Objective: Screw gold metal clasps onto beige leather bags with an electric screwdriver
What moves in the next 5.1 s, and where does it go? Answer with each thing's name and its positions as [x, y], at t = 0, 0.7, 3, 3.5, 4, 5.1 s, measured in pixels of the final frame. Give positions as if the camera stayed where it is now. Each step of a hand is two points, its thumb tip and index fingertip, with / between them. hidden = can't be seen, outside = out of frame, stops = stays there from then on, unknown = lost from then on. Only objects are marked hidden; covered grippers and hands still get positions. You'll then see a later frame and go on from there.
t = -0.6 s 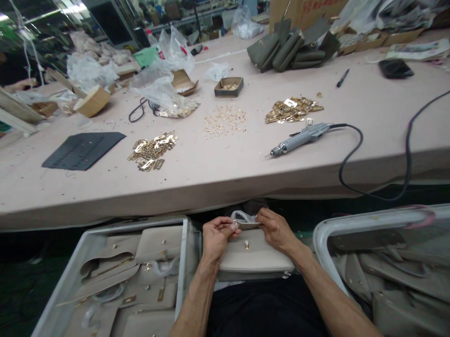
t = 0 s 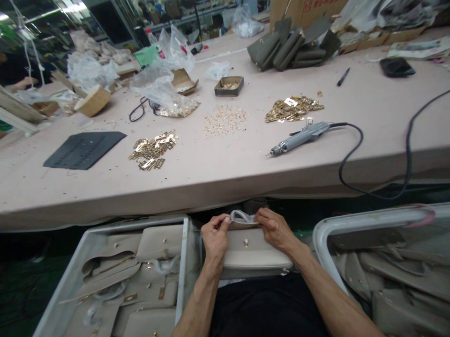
beige leather bag: [251, 250] [250, 254] hidden hidden hidden [245, 273]
gold metal clasp: hidden hidden hidden hidden [255, 152] [241, 250]
left hand: [228, 218]/[228, 217] [236, 233]/[238, 232] unknown
right hand: [262, 221]/[256, 227] [266, 226]/[258, 229] [342, 108]/[337, 111] [309, 118]/[315, 114] [263, 152]/[267, 150] [236, 243]/[240, 241]

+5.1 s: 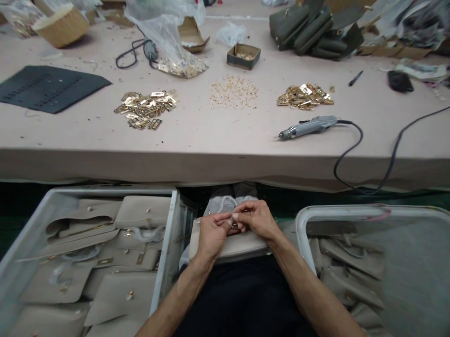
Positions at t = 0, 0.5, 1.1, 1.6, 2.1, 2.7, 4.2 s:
beige leather bag: [236, 243] [236, 244] [237, 246] [239, 248] [238, 249] [244, 246] [245, 247]
gold metal clasp: [234, 224] [235, 224] [236, 227] [238, 229] [239, 226] [240, 223] [243, 220]
left hand: [239, 219]/[236, 214] [237, 222]/[238, 215] [238, 225]/[234, 220] [242, 226]/[233, 218] [238, 223]/[237, 216] [241, 218]/[241, 214] [245, 223]/[247, 215]
right hand: [232, 216]/[234, 215] [231, 216]/[232, 216] [232, 220]/[232, 219] [234, 222]/[234, 222] [239, 229]/[233, 228] [241, 214]/[237, 217] [244, 214]/[241, 213]

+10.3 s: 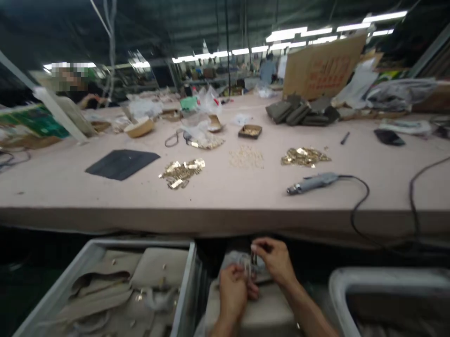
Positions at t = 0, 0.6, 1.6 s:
beige leather bag: [257, 309] [260, 322] [261, 325]
gold metal clasp: [247, 270] [250, 272] [253, 277]
gold clasp backing plate: [254, 256] [252, 267] [254, 274]
left hand: [252, 264]/[249, 269] [254, 271]/[253, 272] [255, 276]/[255, 275]
right hand: [254, 249]/[253, 251] [254, 262]/[251, 263] [254, 263]/[250, 262]

